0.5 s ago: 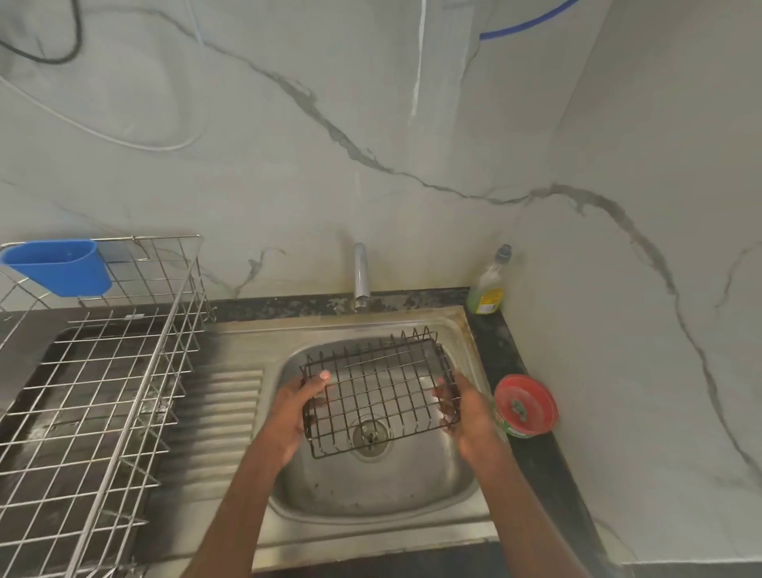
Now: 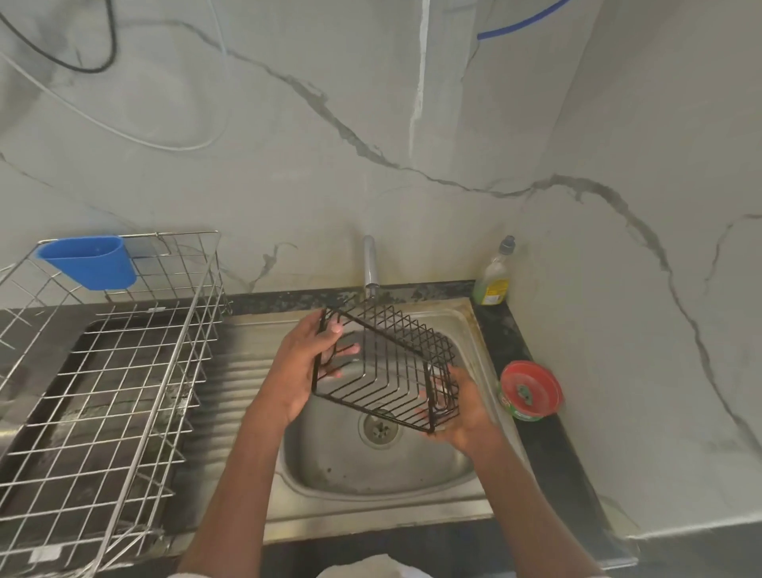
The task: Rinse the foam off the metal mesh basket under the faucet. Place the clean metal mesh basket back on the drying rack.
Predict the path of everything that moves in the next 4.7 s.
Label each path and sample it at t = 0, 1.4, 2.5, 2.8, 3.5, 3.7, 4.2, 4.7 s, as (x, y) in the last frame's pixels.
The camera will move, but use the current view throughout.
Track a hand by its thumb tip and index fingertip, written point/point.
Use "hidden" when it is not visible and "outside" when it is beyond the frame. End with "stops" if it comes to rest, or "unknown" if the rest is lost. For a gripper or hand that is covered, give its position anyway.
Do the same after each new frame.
black wire mesh basket: (385, 367) (376, 384) (375, 359) (380, 351) (380, 307) (378, 306) (341, 330) (289, 313)
left hand: (343, 328)/(336, 315) (339, 376)/(322, 369) (312, 344)/(316, 370) (317, 330)/(314, 356) (302, 304)/(310, 322) (305, 302)/(308, 318) (263, 287)/(296, 298) (244, 316)/(262, 313)
right hand: (445, 368)/(427, 383) (428, 372)/(428, 355) (445, 365)/(436, 370) (459, 354)/(446, 370) (463, 311)/(455, 314) (472, 304)/(453, 320) (431, 246)/(424, 275) (318, 256)/(359, 246)

